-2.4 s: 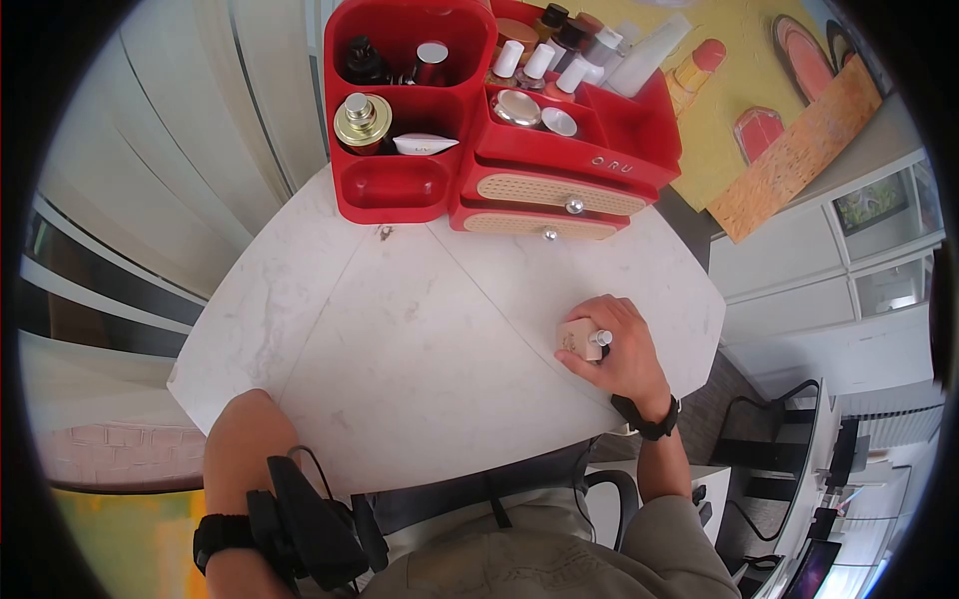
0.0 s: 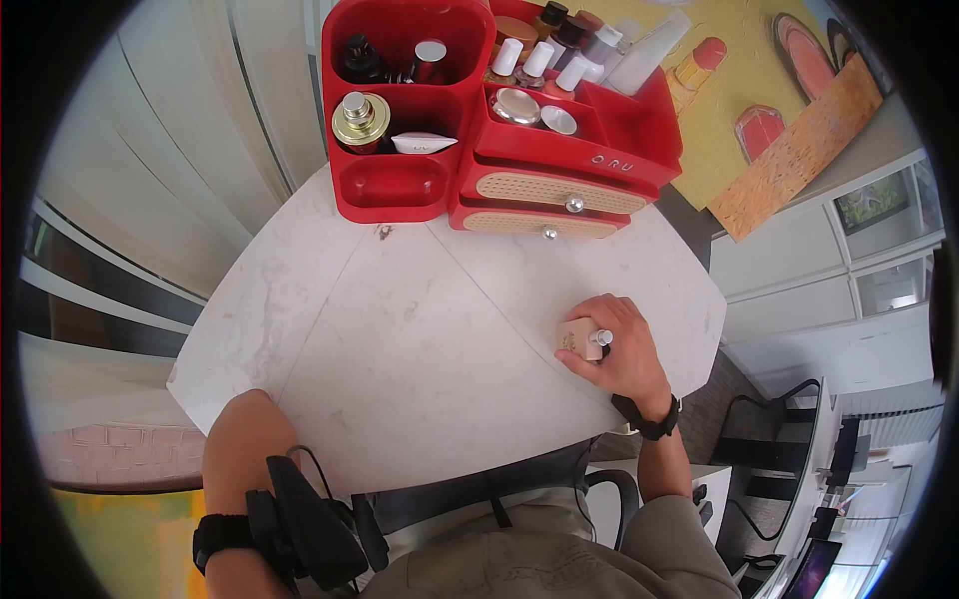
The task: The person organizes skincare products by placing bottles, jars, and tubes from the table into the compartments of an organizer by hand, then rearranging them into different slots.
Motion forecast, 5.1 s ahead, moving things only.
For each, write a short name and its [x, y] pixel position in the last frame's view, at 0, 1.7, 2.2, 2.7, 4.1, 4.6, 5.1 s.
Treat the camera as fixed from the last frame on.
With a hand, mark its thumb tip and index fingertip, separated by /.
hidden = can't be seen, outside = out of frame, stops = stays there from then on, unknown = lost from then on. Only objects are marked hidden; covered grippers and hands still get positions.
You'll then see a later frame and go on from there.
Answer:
right hand: [561, 353]/[579, 323] [555, 374]/[577, 322] [555, 374]/[577, 322] [555, 375]/[577, 322] [569, 355]/[576, 310] unknown

